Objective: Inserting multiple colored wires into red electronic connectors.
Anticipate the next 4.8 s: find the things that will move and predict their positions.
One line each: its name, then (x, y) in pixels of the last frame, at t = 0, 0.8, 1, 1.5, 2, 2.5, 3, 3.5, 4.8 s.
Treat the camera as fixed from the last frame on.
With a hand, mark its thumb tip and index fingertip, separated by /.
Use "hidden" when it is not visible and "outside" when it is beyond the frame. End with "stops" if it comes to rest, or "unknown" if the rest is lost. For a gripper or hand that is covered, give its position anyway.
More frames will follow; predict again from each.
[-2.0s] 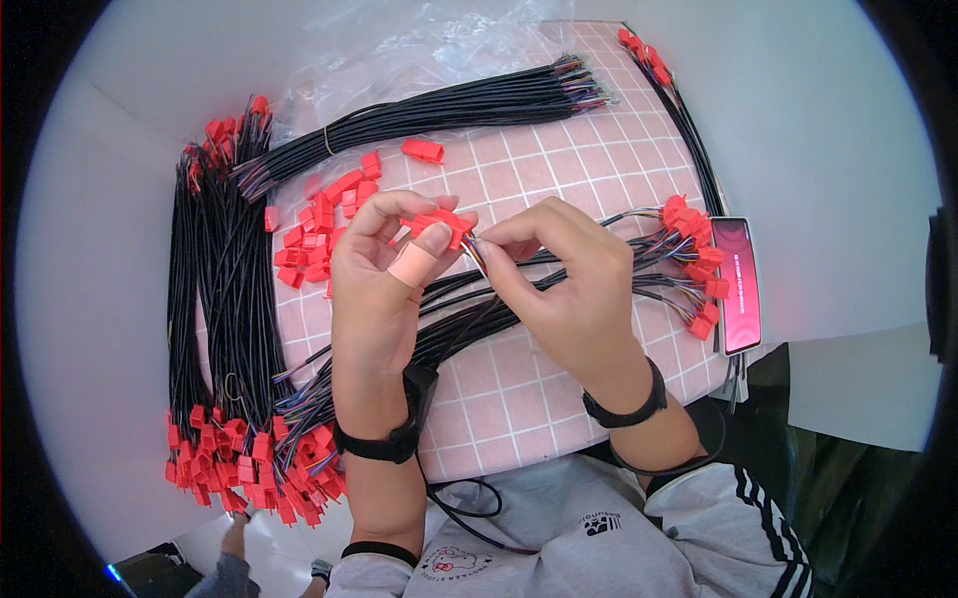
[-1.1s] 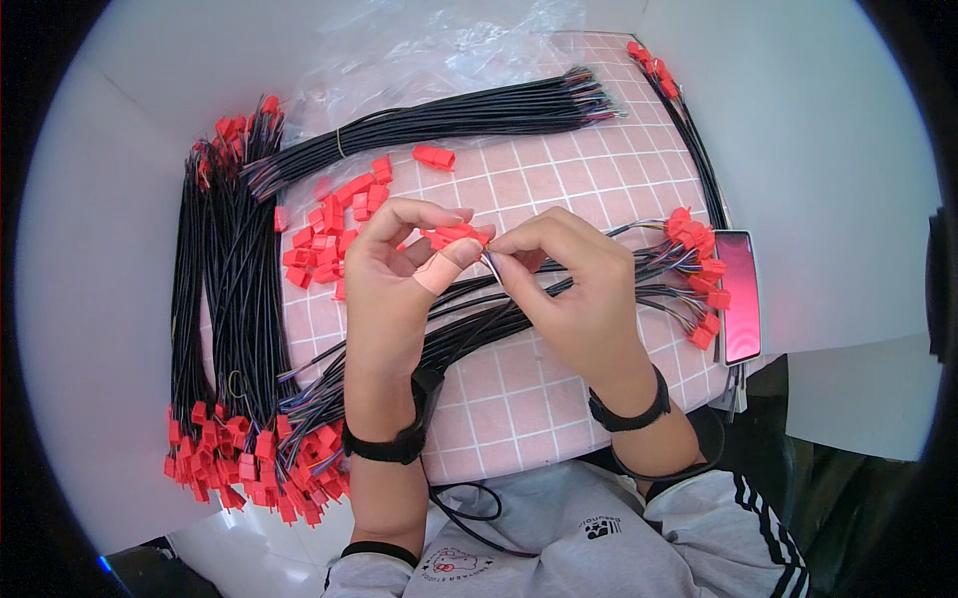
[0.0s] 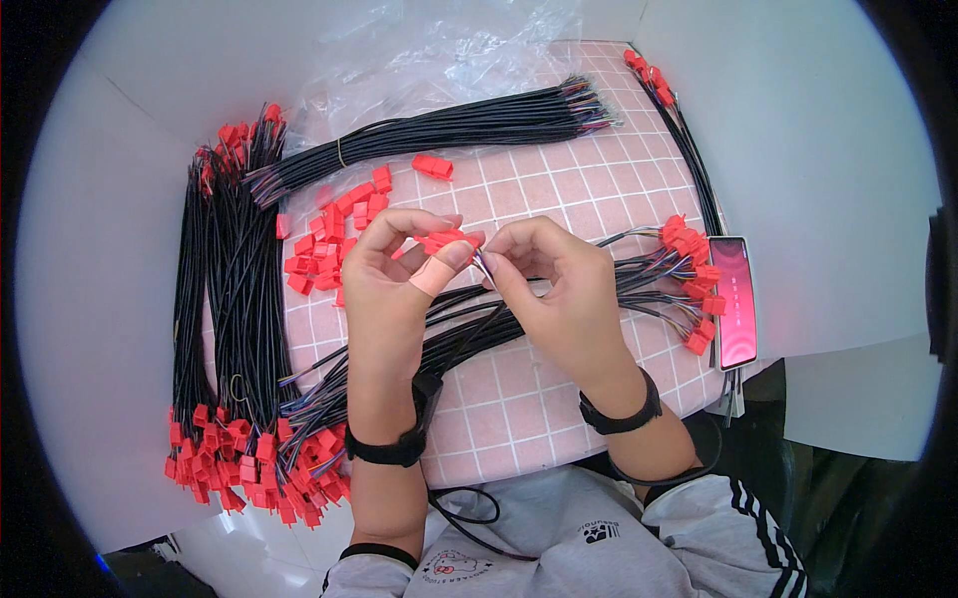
black cable with red connector attached: (473, 251) (501, 320) (493, 331) (452, 290) (534, 237) (465, 302) (446, 318) hidden hidden
black cable with colored wire ends: hidden hidden hidden hidden hidden hidden hidden (447, 118) (590, 260)
left hand: (461, 246)/(441, 221) (467, 256)/(455, 202) (469, 259)/(462, 193) (460, 260)/(450, 180) (434, 324)/(481, 265) (295, 407)/(313, 363) (389, 437)/(368, 357) (386, 177)/(386, 145) (438, 407)/(418, 118)
right hand: (492, 262)/(492, 246) (483, 272)/(472, 280) (472, 277)/(456, 292) (458, 276)/(458, 294) (746, 161)/(702, 133) (728, 193)/(736, 177) (612, 148)/(604, 100) (527, 126)/(524, 121) (780, 8)/outside

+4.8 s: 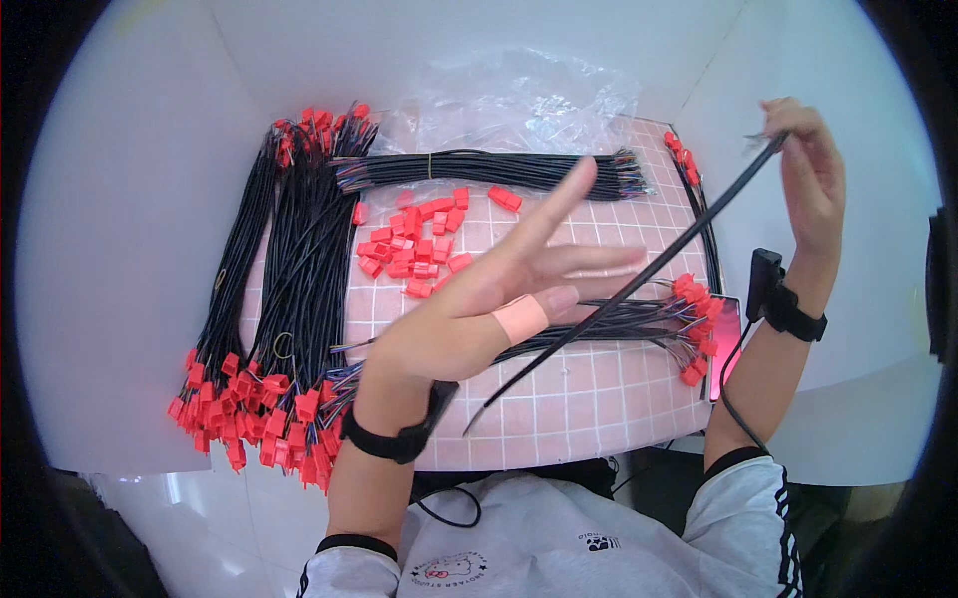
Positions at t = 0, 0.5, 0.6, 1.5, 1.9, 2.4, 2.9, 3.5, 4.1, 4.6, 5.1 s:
black cable with colored wire ends: (636, 281) (547, 404) (508, 428) (435, 410) (460, 421) (506, 360) (513, 348) (513, 348) (515, 372) stops
red plastic connector: hidden hidden hidden (462, 216) (533, 231) (593, 224) (585, 237) (595, 234) (601, 230) (583, 255) (598, 250)
left hand: (597, 313)/(570, 167) (529, 360)/(554, 286) (493, 288)/(540, 263) (427, 271)/(450, 262) (493, 256)/(501, 246) (570, 239)/(572, 238) (558, 260)/(559, 260) (556, 252)/(568, 252) (578, 276)/(578, 279) (578, 286)/(578, 287) (578, 289)/(575, 292)
right hand: (781, 137)/(769, 131) (611, 369)/(596, 358) (554, 412)/(539, 403) (463, 226)/(458, 214) (547, 236)/(537, 217) (610, 218)/(598, 209) (598, 230)/(600, 220) (606, 226)/(599, 213) (623, 223)/(610, 222) (598, 253)/(581, 230) (611, 246)/(603, 235)

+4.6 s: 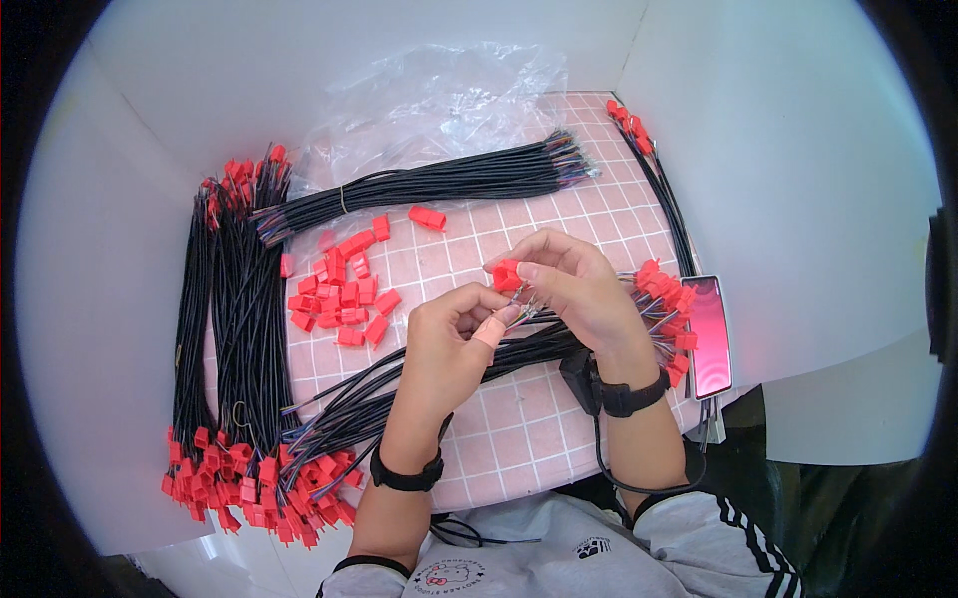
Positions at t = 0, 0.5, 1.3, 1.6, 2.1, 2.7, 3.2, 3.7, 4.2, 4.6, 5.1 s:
red plastic connector: (507, 275) (525, 265) (531, 267) (530, 267) (519, 274) (514, 271) (513, 273) (514, 270) (511, 273) (510, 273) (516, 265)
left hand: (509, 311)/(511, 312) (510, 314)/(509, 317) (504, 316)/(499, 321) (507, 318)/(504, 320) (505, 315)/(502, 319) (496, 305)/(496, 310) (489, 309)/(486, 307) (490, 308)/(496, 303) (492, 308)/(499, 305) (496, 309)/(503, 305) (512, 313)/(505, 307)
right hand: (523, 270)/(503, 245) (538, 259)/(530, 246) (534, 247)/(542, 257) (530, 247)/(539, 257) (517, 264)/(533, 265) (517, 275)/(525, 267) (514, 267)/(518, 249) (515, 268)/(524, 249) (513, 271)/(528, 253) (514, 273)/(527, 253) (522, 262)/(529, 243)

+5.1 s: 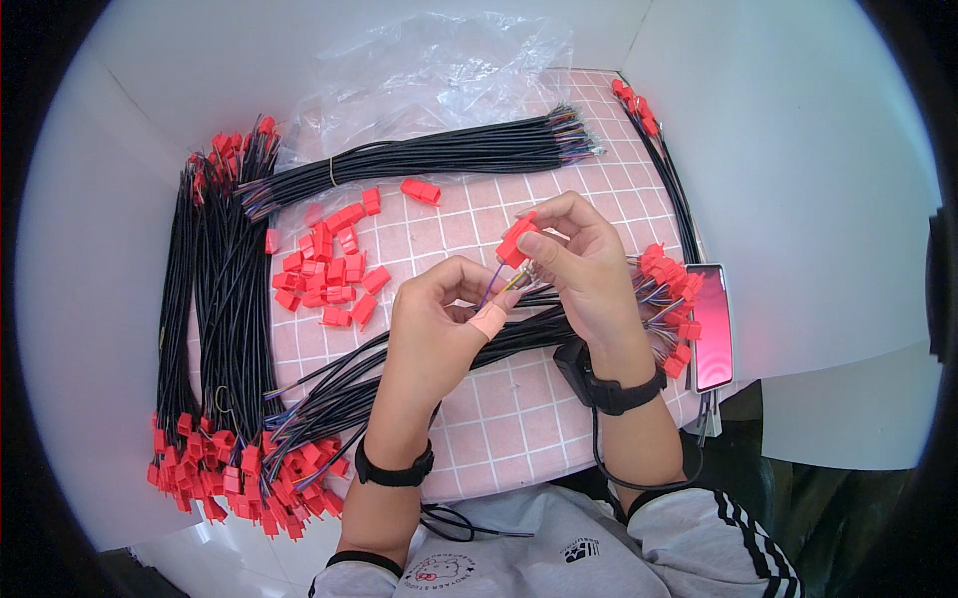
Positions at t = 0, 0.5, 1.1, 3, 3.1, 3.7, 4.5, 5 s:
black cable with colored wire ends: (437, 410) (437, 415) (503, 292) (453, 402) (453, 402) (446, 399) stops
left hand: (511, 295)/(503, 288) (498, 291)/(493, 281) (494, 286)/(489, 276) (486, 292)/(488, 289) (485, 292)/(487, 290) (483, 279)/(485, 280) (479, 286)/(481, 285) (475, 283)/(476, 291)
right hand: (524, 240)/(532, 219) (519, 242)/(528, 218) (519, 238)/(527, 219) (537, 225)/(530, 216) (536, 226)/(529, 217) (529, 228)/(517, 206) (533, 222)/(519, 207) (535, 220)/(521, 206)

